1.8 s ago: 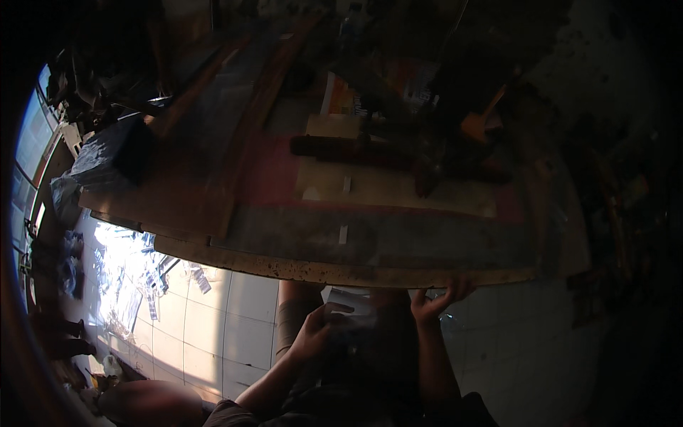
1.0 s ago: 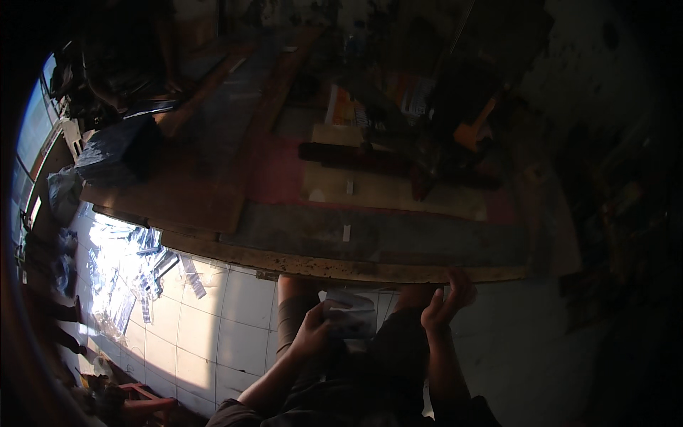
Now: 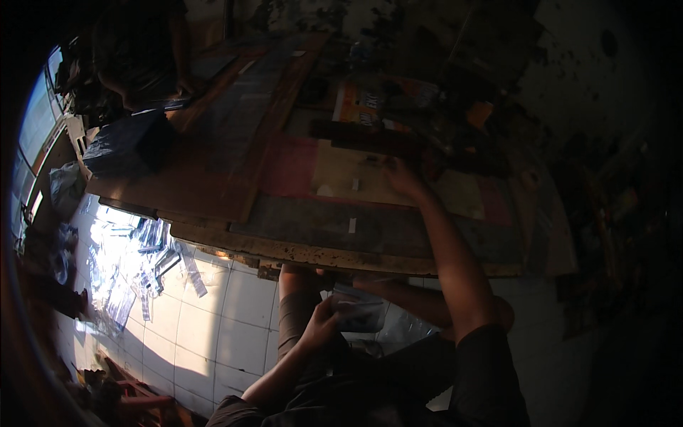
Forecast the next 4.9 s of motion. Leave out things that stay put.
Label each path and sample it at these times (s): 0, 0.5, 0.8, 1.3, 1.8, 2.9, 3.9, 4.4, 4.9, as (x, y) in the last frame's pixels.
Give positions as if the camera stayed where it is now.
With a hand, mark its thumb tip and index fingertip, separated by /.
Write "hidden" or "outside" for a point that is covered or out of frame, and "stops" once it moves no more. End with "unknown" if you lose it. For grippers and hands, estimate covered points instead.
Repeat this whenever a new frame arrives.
right hand: (381, 165)/(385, 155) (386, 181)/(388, 171) (383, 196)/(384, 177) (382, 207)/(384, 186) (381, 211)/(385, 190) (382, 210)/(384, 189) (383, 254)/(387, 227) (420, 284)/(442, 271) (415, 284)/(441, 275)

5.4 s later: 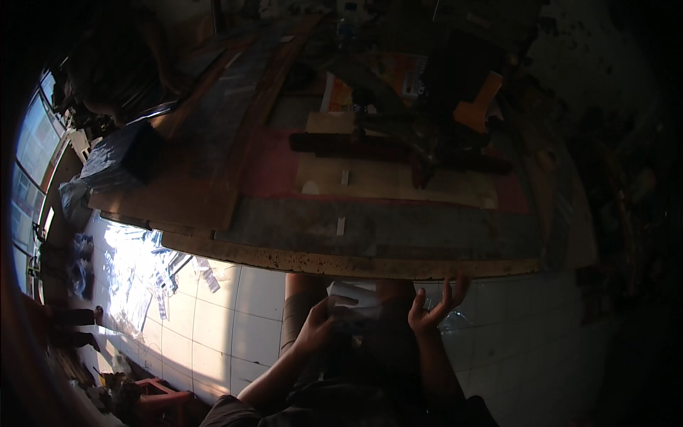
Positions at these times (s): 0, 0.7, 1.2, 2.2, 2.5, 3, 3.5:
stack of clear plastic sheets: (354, 306) (355, 315) (361, 327) (383, 321) (382, 316) (382, 314) (380, 296)
left hand: (343, 318)/(351, 305) (341, 330)/(350, 314) (344, 336)/(354, 317) (381, 317)/(387, 311) (375, 316)/(380, 308) (378, 311)/(382, 304) (369, 283)/(373, 273)
right hand: (420, 291)/(445, 280) (393, 297)/(392, 277) (399, 211)/(401, 188) (444, 237)/(452, 203) (449, 241)/(464, 204) (482, 239)/(470, 204) (378, 341)/(371, 331)

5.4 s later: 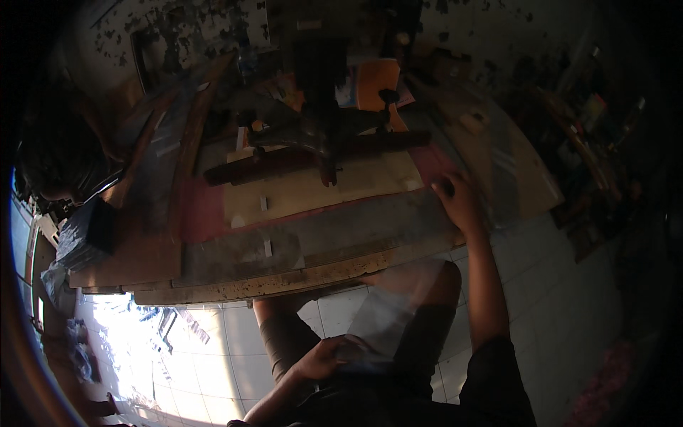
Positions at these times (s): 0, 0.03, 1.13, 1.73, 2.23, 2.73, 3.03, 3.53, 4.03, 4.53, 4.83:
stack of clear plastic sheets: (376, 336) (375, 335) (345, 354) (341, 324) (331, 333) (330, 330) (326, 329) (328, 327) stops
left hand: (348, 360)/(360, 349) (348, 360)/(360, 349) (316, 374)/(331, 358) (333, 328)/(337, 315) (326, 341)/(330, 329) (320, 343)/(327, 330) (318, 341)/(322, 326) stops
right hand: (436, 187)/(447, 173) (436, 186)/(446, 174) (342, 329)/(340, 322) (365, 315)/(354, 307) (290, 198)/(281, 184) (295, 237)/(295, 207) (292, 228)/(294, 197) stops

